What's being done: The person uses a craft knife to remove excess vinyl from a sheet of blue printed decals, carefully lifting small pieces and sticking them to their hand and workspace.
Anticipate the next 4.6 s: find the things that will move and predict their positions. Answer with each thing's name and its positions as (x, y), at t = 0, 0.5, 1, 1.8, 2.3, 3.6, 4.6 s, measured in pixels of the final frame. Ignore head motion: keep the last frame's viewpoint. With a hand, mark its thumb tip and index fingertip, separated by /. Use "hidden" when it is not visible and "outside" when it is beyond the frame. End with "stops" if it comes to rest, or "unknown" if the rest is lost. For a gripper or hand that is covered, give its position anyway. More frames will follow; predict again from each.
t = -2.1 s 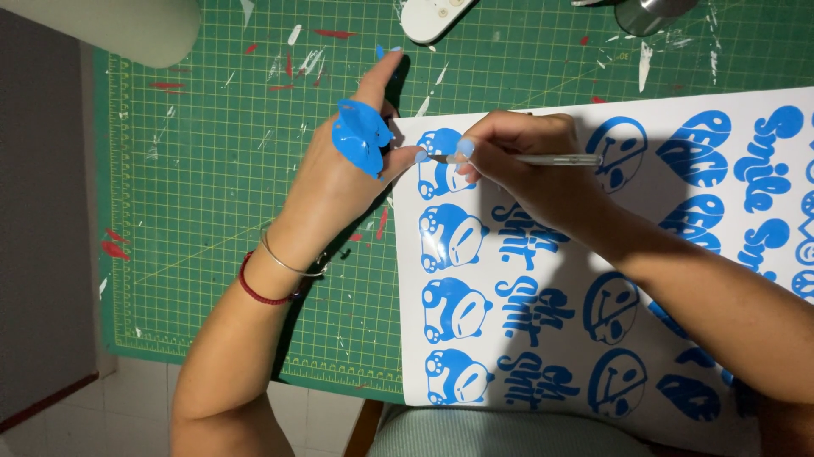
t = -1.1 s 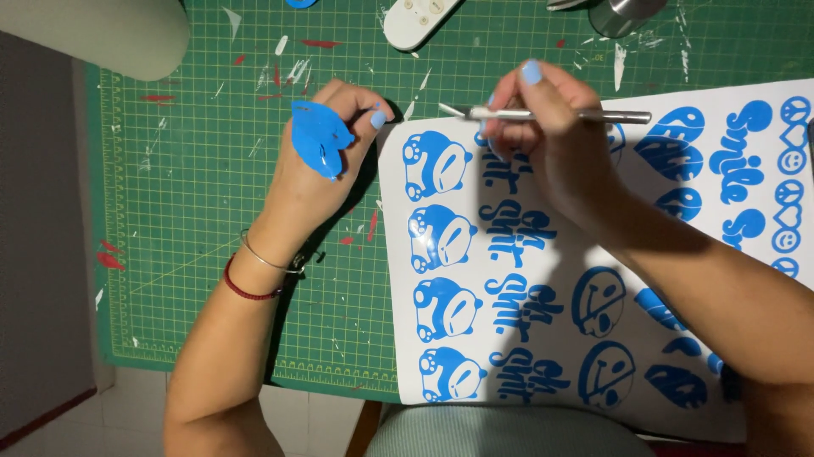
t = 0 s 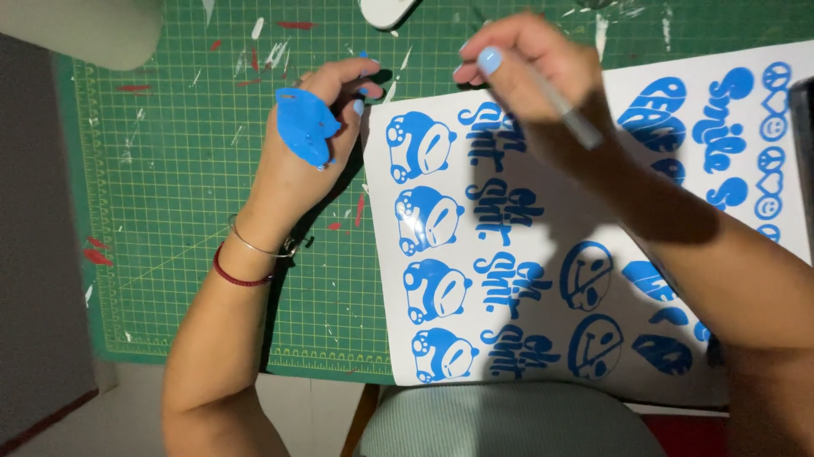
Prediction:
silver craft knife: (541, 84) (578, 86) outside (684, 361) (704, 313) outside outside
white sheet of blue decals: (610, 228) (610, 228) (610, 228) (674, 236) (658, 229) (704, 325) (704, 325)
clump of blue vinyl scraps: (305, 124) (289, 111) (359, 156) (358, 190) (366, 401) (448, 389) (466, 404)
left hand: (351, 103)/(372, 68) (369, 129)/(394, 70) (407, 168)/(423, 93) (419, 224)/(413, 104) (462, 392)/(461, 292) (495, 389)/(518, 303) (522, 429)/(538, 307)
right hand: (487, 61)/(469, 65) (494, 49)/(467, 64) outside (619, 321)/(653, 283) (667, 279)/(660, 253) (602, 370)/(598, 349) (589, 387)/(586, 370)

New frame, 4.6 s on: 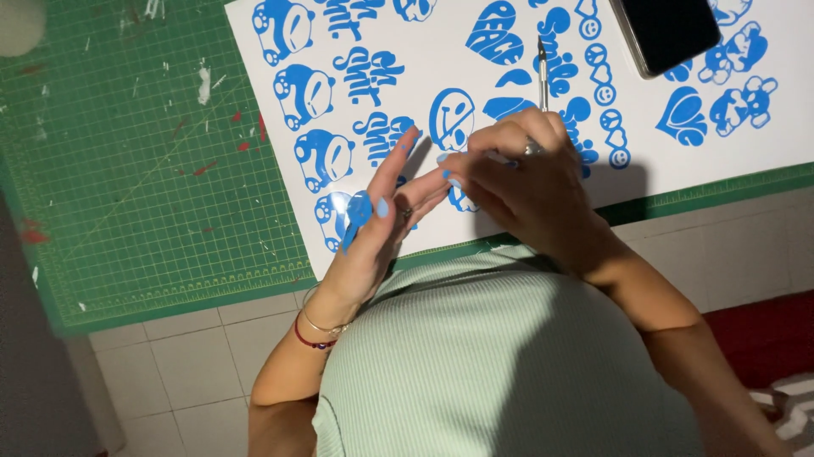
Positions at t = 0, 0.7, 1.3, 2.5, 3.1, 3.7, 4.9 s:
silver craft knife: (544, 96) (544, 96) (544, 96) (544, 96) (544, 96) (544, 106) (483, 158)
clump of blue vinyl scraps: (356, 216) (361, 214) (366, 212) (341, 205) (346, 194) (353, 193) (341, 203)
left hand: (386, 197)/(409, 133) (327, 169)/(413, 131) (379, 199)/(429, 129) (432, 197)/(390, 111) (416, 203)/(427, 134) (419, 184)/(428, 124) (389, 183)/(422, 134)
right hand: (457, 175)/(455, 166) (490, 151)/(471, 136) (457, 162)/(460, 157) (445, 174)/(433, 170) (453, 156)/(448, 134) (539, 78)/(568, 68) (482, 166)/(461, 146)

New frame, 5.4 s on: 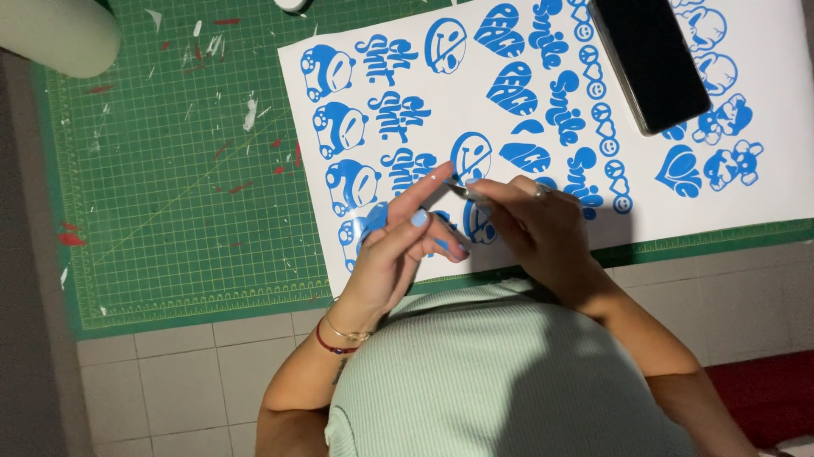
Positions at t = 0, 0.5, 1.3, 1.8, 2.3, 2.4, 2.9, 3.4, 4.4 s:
clump of blue vinyl scraps: (373, 222) (382, 235) (383, 236) (385, 234) (377, 229) (371, 226) (366, 224) (361, 216) (360, 216)
left hand: (423, 218)/(444, 169) (450, 228)/(453, 165) (449, 226)/(454, 166) (454, 226)/(456, 162) (452, 224)/(460, 173) (446, 220)/(459, 176) (437, 203)/(451, 182) (429, 203)/(444, 181) (433, 201)/(439, 190)

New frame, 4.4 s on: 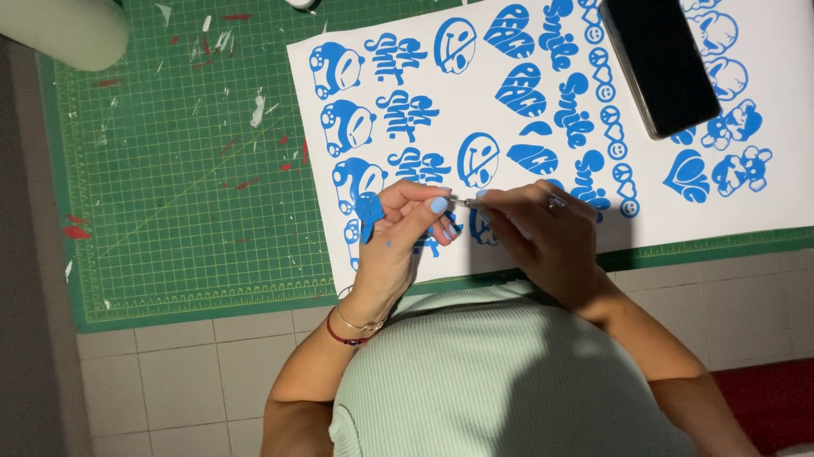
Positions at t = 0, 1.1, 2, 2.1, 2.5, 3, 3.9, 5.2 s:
silver craft knife: (496, 209) (464, 235) (458, 229) (461, 229) (459, 224) (460, 221) (452, 229) (449, 239)
clump of blue vinyl scraps: (368, 213) (403, 233) (396, 227) (397, 226) (397, 225) stops
left hand: (441, 200)/(447, 189) (449, 202)/(447, 152) (447, 207)/(446, 154) (446, 206)/(444, 153) (448, 212)/(447, 155) (443, 216)/(450, 155) (443, 218)/(449, 157) (439, 203)/(443, 157)
right hand: (489, 217)/(481, 204) (470, 241)/(448, 229) (475, 236)/(441, 215) (478, 237)/(442, 216) (481, 232)/(438, 219) (490, 231)/(442, 225) (476, 238)/(434, 228) (466, 244)/(439, 221)

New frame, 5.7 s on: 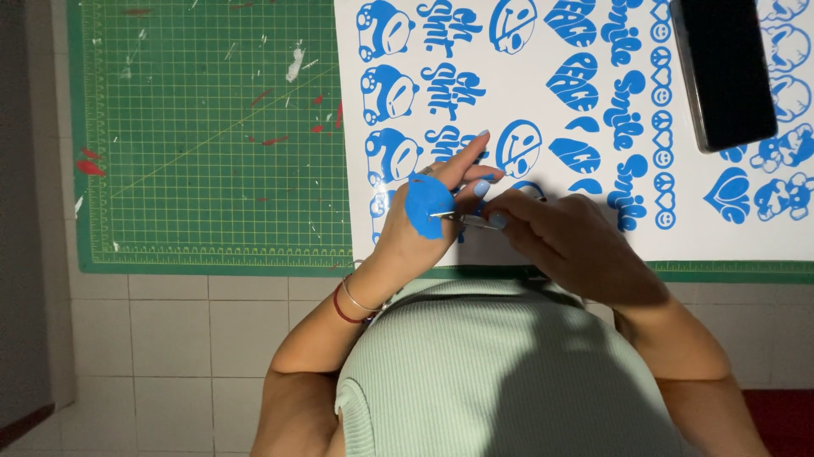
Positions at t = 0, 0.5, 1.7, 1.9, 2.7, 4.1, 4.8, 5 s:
silver craft knife: (488, 223) (488, 239) (491, 241) (489, 242) (502, 216) (467, 177) (374, 136) (312, 70)
clump of blue vinyl scraps: (429, 206) (421, 197) (421, 198) (422, 198) (422, 200) (427, 217) (365, 168) (312, 103)
left hand: (482, 187)/(487, 135) (478, 177)/(487, 134) (474, 174)/(484, 129) (475, 173)/(485, 131) (476, 184)/(484, 133) (457, 215)/(494, 185) (385, 141)/(404, 91) (342, 67)/(342, 9)
right hand: (507, 224)/(491, 221) (512, 244)/(498, 229) (512, 249)/(498, 230) (512, 252)/(496, 236) (531, 236)/(515, 209) (454, 215)/(428, 169) (371, 154)/(358, 133) (324, 82)/(316, 62)

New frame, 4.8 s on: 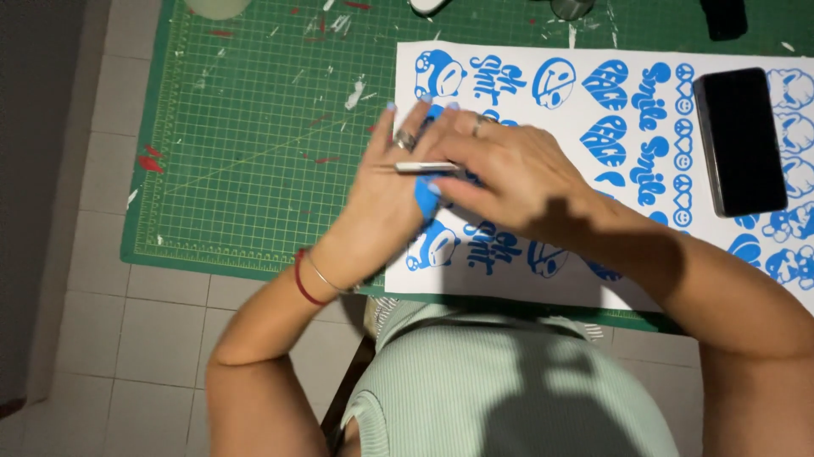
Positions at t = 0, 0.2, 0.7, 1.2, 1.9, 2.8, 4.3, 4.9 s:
silver craft knife: (439, 168) (391, 105) (352, 70) (359, 153) outside (359, 22) outside (379, 12)
clump of blue vinyl scraps: (427, 194) (384, 132) (336, 88) (323, 117) outside outside outside hidden
left hand: (439, 173)/(466, 132) (411, 105)/(422, 57) (378, 76)/(392, 30) (353, 69)/outside (312, 59)/(311, 1) (349, 34)/(332, 7) (328, 17)/(328, 18) (350, 35)/(347, 23)
right hand: (436, 183)/(424, 163) (398, 116)/(395, 99) (362, 75)/(354, 61) (357, 122)/(350, 116) outside (366, 22)/(368, 16) (191, 203)/(186, 210) (195, 409)/(181, 378)

